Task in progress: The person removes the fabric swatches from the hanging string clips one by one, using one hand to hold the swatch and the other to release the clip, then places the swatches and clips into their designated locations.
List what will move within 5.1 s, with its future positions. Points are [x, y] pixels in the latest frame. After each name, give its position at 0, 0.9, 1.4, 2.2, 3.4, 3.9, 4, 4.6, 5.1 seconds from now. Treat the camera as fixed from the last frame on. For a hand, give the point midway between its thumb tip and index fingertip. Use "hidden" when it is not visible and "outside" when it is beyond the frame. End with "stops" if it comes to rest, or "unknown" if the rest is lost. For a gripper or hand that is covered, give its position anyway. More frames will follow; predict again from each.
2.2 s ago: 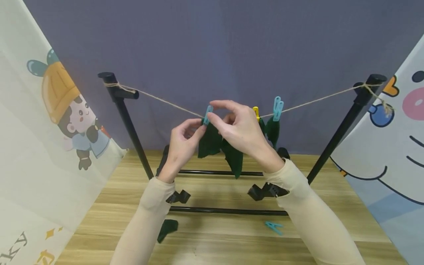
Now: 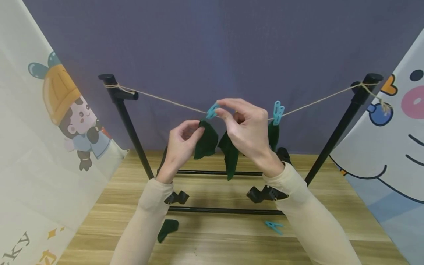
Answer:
light blue clothespin: [213, 110] [215, 113] [214, 117] [215, 122] [213, 133] [214, 135] [214, 135] [214, 142] [216, 145]
small dark green fabric swatch: [206, 140] [203, 141] [201, 142] [200, 145] [200, 151] [200, 152] [200, 152] [200, 156] [200, 158]
left hand: [205, 127] [201, 129] [199, 130] [198, 133] [197, 139] [198, 141] [198, 141] [198, 144] [197, 147]
right hand: [217, 106] [220, 111] [220, 114] [220, 122] [217, 133] [218, 134] [218, 135] [219, 140] [220, 144]

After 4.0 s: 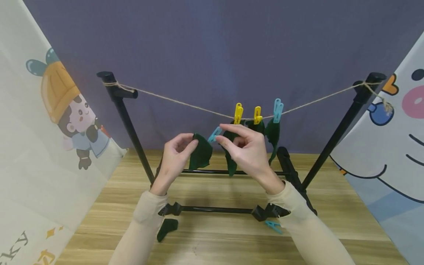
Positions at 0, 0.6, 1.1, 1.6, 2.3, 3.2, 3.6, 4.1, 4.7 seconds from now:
light blue clothespin: [215, 134] [216, 141] [217, 144] [220, 149] [224, 152] [227, 156] [228, 157] [231, 162] [237, 167]
small dark green fabric swatch: [201, 152] [201, 155] [201, 157] [200, 160] [199, 163] [198, 167] [197, 168] [196, 170] [193, 172]
left hand: [199, 140] [198, 143] [198, 146] [198, 149] [198, 152] [197, 156] [195, 157] [195, 159] [192, 161]
right hand: [220, 134] [220, 139] [221, 143] [224, 149] [228, 153] [233, 156] [234, 158] [236, 162] [244, 166]

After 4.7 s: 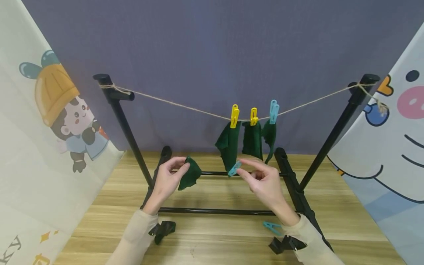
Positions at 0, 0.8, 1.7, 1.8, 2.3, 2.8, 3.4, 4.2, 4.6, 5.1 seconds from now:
light blue clothespin: [235, 169] [239, 174] [247, 184] [248, 185] [249, 195] [250, 206] [247, 217] [248, 226] [246, 230] [246, 233]
small dark green fabric swatch: [190, 174] [185, 183] [181, 193] [180, 193] [177, 201] [175, 210] [171, 221] [169, 228] stops
left hand: [190, 163] [186, 171] [182, 181] [181, 182] [177, 191] [177, 198] [179, 214] [176, 225] [175, 224] [173, 223]
right hand: [241, 168] [246, 174] [255, 183] [256, 184] [257, 194] [256, 204] [251, 217] [257, 228] [258, 235] [256, 234]

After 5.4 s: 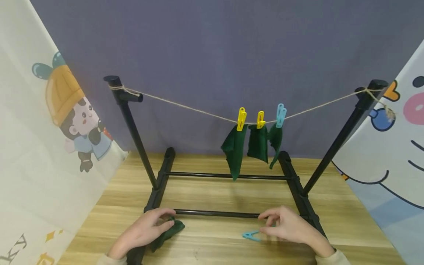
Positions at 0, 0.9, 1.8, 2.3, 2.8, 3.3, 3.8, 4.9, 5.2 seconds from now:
small dark green fabric swatch: [172, 230] [181, 234] stops
left hand: [176, 221] [184, 202] [195, 192] [201, 189] [207, 188] [210, 180] [213, 172] [220, 153] [224, 152]
right hand: [261, 226] [267, 201] [262, 180] [258, 176] [256, 173] [255, 164] [255, 155] [251, 127] [246, 119]

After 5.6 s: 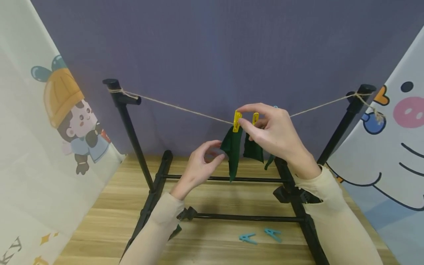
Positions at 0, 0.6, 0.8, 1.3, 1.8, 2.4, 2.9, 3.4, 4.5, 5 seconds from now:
yellow clothespin: [237, 121] [237, 118] [237, 118] [236, 118] [236, 118] [237, 117] [236, 119] [236, 122] [240, 112] [243, 110]
long dark green fabric swatch: [231, 149] [232, 146] [233, 146] [233, 147] [233, 149] [234, 144] [237, 148] [232, 151] [224, 155] [221, 160]
left hand: [224, 150] [229, 144] [231, 143] [231, 144] [230, 143] [232, 139] [235, 139] [231, 142] [225, 145] [222, 147]
right hand: [240, 117] [242, 112] [241, 111] [238, 113] [238, 116] [240, 115] [237, 119] [238, 118] [244, 108] [248, 107]

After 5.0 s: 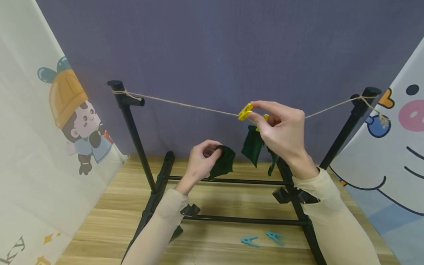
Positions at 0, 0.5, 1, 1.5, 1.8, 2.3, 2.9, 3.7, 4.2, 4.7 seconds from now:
yellow clothespin: [246, 112] [249, 112] [247, 117] [245, 125] [245, 131] [245, 139] [250, 147] [255, 161] [257, 170] [258, 179]
long dark green fabric swatch: [223, 161] [221, 162] [217, 168] [211, 171] [211, 175] [208, 177] [208, 182] [199, 186] [197, 189] [195, 193]
left hand: [224, 149] [222, 150] [217, 152] [213, 157] [211, 159] [208, 162] [206, 169] [199, 174] [196, 177] [195, 179]
right hand: [251, 109] [255, 108] [255, 113] [253, 124] [252, 129] [252, 139] [258, 147] [264, 162] [266, 170] [267, 178]

